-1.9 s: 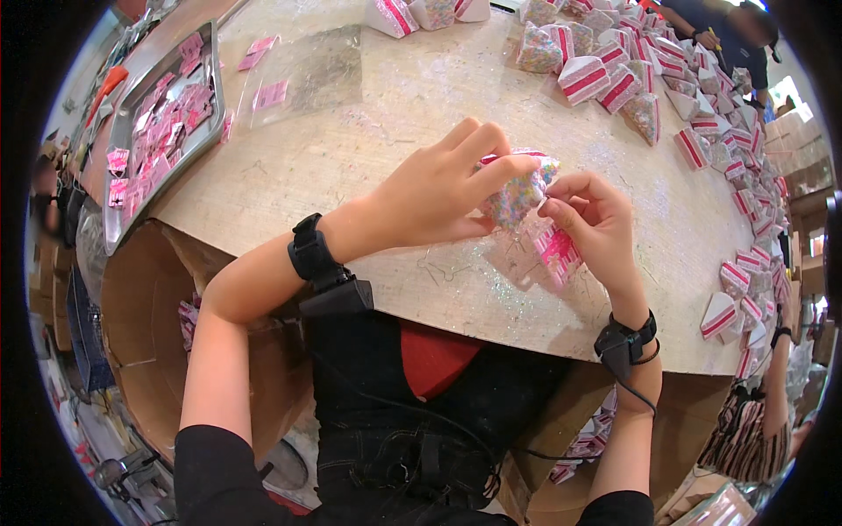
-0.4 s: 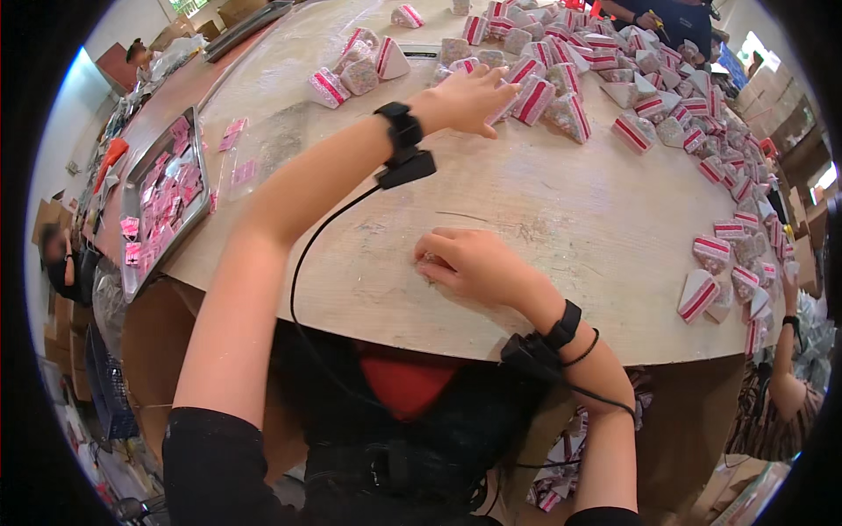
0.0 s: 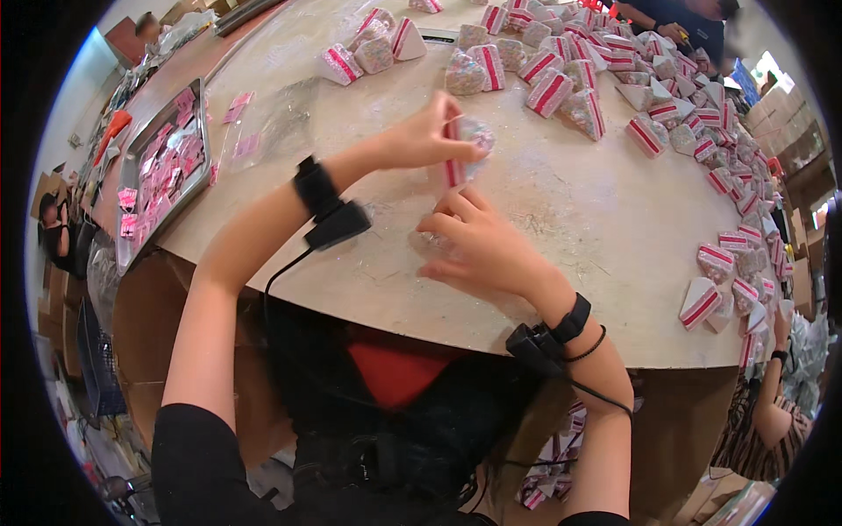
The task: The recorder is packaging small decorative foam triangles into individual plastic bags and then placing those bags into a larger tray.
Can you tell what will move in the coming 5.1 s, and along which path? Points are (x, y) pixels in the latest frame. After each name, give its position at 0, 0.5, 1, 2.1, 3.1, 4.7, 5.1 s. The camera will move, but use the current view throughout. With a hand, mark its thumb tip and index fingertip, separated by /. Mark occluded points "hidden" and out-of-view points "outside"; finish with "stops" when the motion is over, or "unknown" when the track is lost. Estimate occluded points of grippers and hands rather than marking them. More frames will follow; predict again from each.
sprinkled foam cake slice: (464, 149) (405, 196) stops
bunch of pink hang tags: hidden hidden hidden (185, 170) (408, 138) (407, 153) (407, 153)
pink hang tag: hidden hidden hidden hidden hidden (451, 257) (459, 220)
pink hang tag: hidden hidden hidden hidden hidden (430, 242) (398, 189)
left hand: (478, 158)/(463, 117) (369, 122)/(362, 116) (320, 122)/(306, 127) (202, 181)/(178, 163) (402, 100)/(396, 82) (448, 261)/(440, 208) (432, 261)/(427, 151)
right hand: (433, 258)/(427, 230) (457, 247)/(457, 239) (496, 195)/(497, 199) (474, 203)/(481, 205) (440, 239)/(437, 217) (467, 230)/(462, 219) (478, 217)/(474, 210)

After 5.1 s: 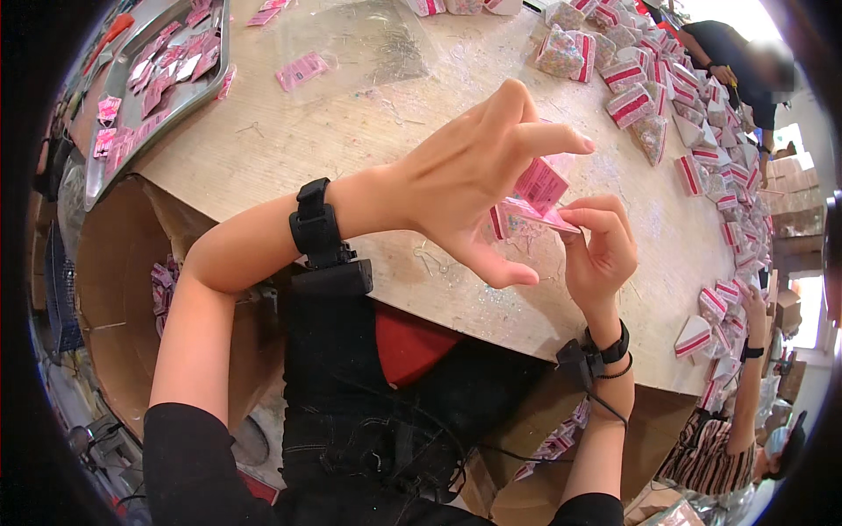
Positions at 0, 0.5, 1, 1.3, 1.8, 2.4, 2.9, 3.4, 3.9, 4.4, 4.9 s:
pink hang tag: (542, 217) (559, 198) (537, 217) (520, 201) (559, 201) (564, 192) (535, 206) (545, 218) (547, 208) (560, 227) (532, 258)
pink hang tag: (539, 185) (543, 163) (532, 186) (514, 128) (528, 138) (459, 68) stops
left hand: (528, 264)/(576, 151) (517, 151)/(540, 144) (535, 190)/(570, 181) (528, 125)/(535, 110) (536, 148)/(536, 103) (547, 164)/(592, 133) (537, 182)/(561, 148) (537, 179)/(560, 132) (543, 211)/(573, 130) (548, 233)/(573, 204) (543, 243)/(558, 227)
right hand: (559, 218)/(566, 214) (567, 205)/(575, 197) (548, 220)/(554, 208) (548, 219)/(551, 205) (582, 205)/(575, 191) (582, 200)/(572, 184) (581, 194)/(572, 178) (559, 221)/(582, 198) (550, 216)/(568, 210) (541, 249)/(591, 207) (558, 247)/(545, 222)

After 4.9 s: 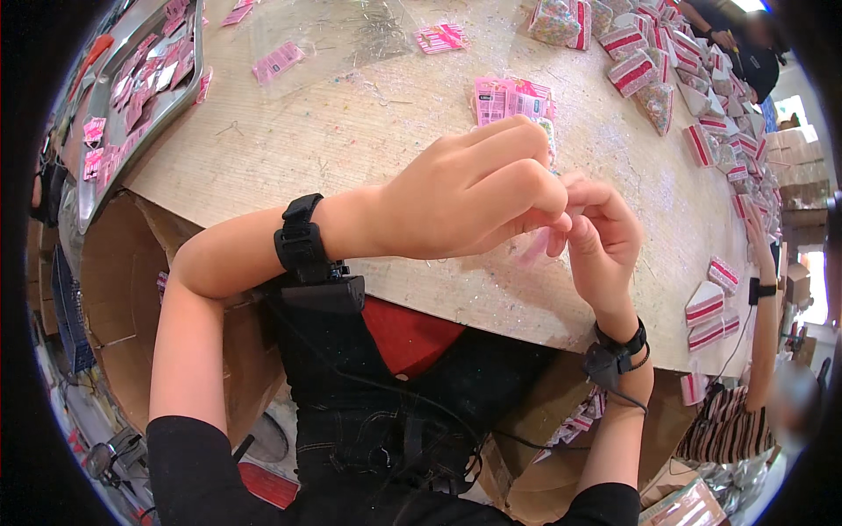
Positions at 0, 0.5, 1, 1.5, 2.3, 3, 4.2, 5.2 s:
sprinkled foam cake slice: (545, 138) (545, 138) (545, 138) (545, 138) (527, 188) (524, 192) (521, 211) (534, 167)
pink hang tag: (537, 243) (565, 243) (590, 242) (587, 202) (557, 222) (559, 229) hidden hidden
left hand: (548, 226)/(565, 209) (548, 241)/(584, 223) (556, 219)/(538, 195) (555, 213)/(539, 170) (532, 217)/(546, 156) (525, 197)/(537, 170) (512, 210)/(518, 193) (550, 189)/(555, 134)
right hand: (566, 230)/(550, 203) (547, 251)/(545, 243) (552, 217)/(571, 206) (559, 214)/(562, 212) (575, 212)/(579, 202) (570, 211)/(573, 201) (561, 212)/(567, 202) (529, 263)/(575, 133)

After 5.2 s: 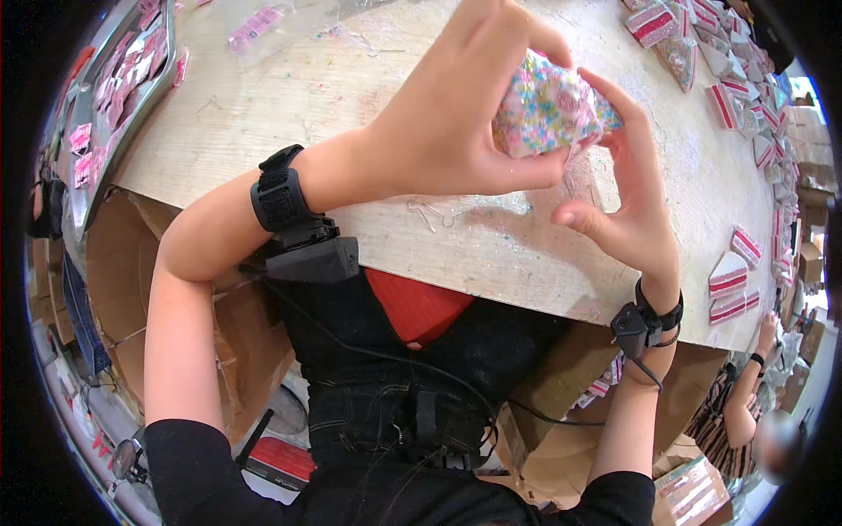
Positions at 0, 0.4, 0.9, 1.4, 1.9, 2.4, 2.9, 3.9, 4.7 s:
sprinkled foam cake slice: (550, 110) (184, 39) hidden hidden hidden hidden hidden hidden hidden
pink hang tag: hidden (580, 114) (580, 114) (580, 114) (585, 116) (573, 104) (581, 59) (581, 102) (574, 95)
left hand: (569, 139)/(574, 72) (168, 62)/(184, 6) (141, 293)/(123, 270) outside (576, 107)/(575, 95) (559, 110)/(573, 68) (590, 73)/(571, 49) (583, 91)/(578, 46) (584, 110)/(607, 75)
right hand: (546, 226)/(594, 76) (559, 217)/(561, 142) (567, 221)/(558, 162) (563, 197)/(563, 159) (570, 198)/(579, 161) (573, 170)/(582, 153) (629, 108)/(626, 99) (612, 101)/(608, 97) (622, 97)/(615, 113)

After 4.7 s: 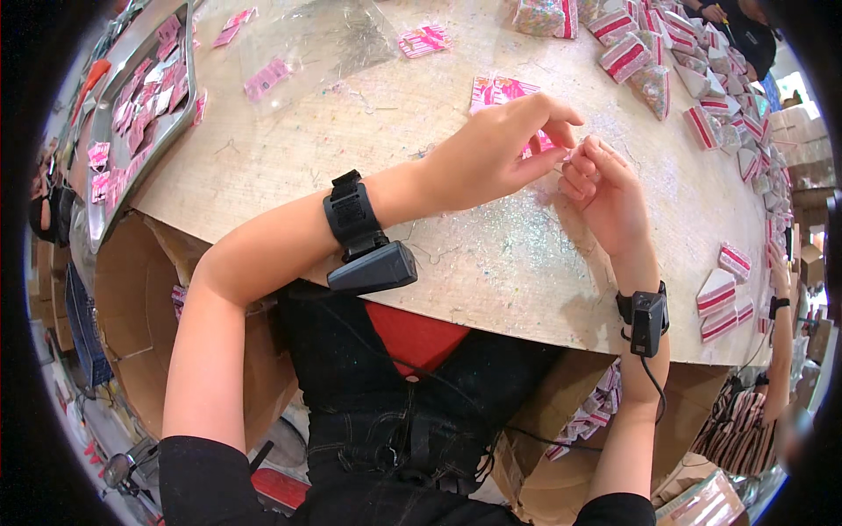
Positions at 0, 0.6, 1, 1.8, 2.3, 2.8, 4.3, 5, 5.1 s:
sprinkled foam cake slice: (545, 16) (545, 16) (545, 16) (545, 16) (545, 16) (545, 16) (528, 172) (529, 197) (527, 199)
pink hang tag: (538, 145) (553, 158) (558, 180) (559, 191) (562, 182) (556, 182) (563, 255) (556, 255) (556, 255)
left hand: (558, 155)/(576, 120) (559, 147)/(553, 122) (563, 164)/(564, 150) (554, 165)/(564, 152) (555, 157)/(554, 143) (558, 157)/(550, 150) (524, 211)/(561, 148) (531, 233)/(564, 174) (531, 234)/(564, 174)
right hand: (595, 138)/(589, 154) (580, 160)/(575, 116) (573, 161)/(561, 165) (574, 175)/(581, 192) (579, 163)/(577, 179) (572, 161)/(572, 153) (574, 208)/(583, 206) (573, 218)/(577, 214) (573, 219)/(577, 215)

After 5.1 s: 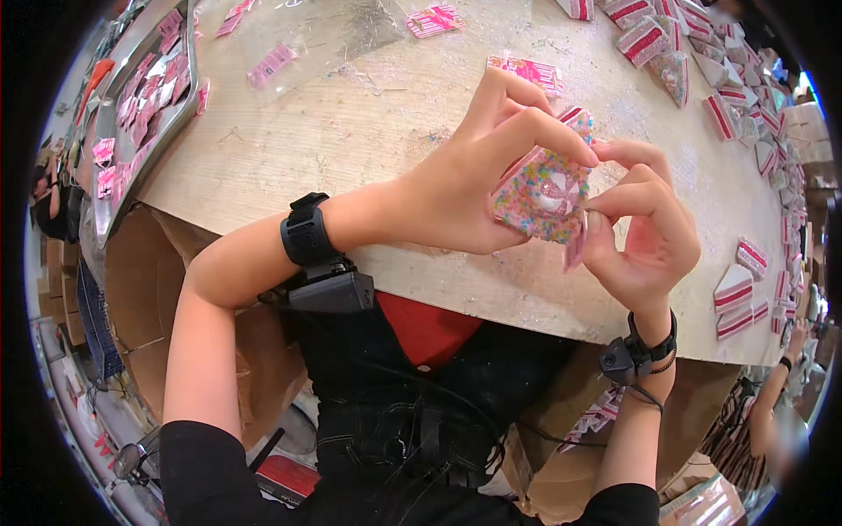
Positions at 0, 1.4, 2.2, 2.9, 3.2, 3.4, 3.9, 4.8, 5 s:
sprinkled foam cake slice: (545, 185) (543, 151) (538, 145) (528, 181) (527, 171) (532, 178) (534, 161) (536, 168) (533, 170)
pink hang tag: (575, 247) (564, 243) (558, 240) (558, 238) (549, 217) (566, 222) (557, 199) (566, 215) (563, 216)
left hand: (548, 223)/(584, 160) (521, 190)/(580, 174) (520, 186)/(574, 168) (512, 202)/(572, 162) (503, 198)/(573, 141) (511, 204)/(577, 145) (508, 194)/(572, 121) (524, 208)/(583, 119) (523, 208)/(582, 123)
right hand: (593, 208)/(598, 204) (582, 222)/(587, 214) (574, 196)/(564, 205) (584, 193)/(582, 184) (581, 186)/(580, 169) (597, 188)/(580, 173) (591, 185)/(589, 156) (574, 220)/(564, 185) (572, 219)/(565, 181)

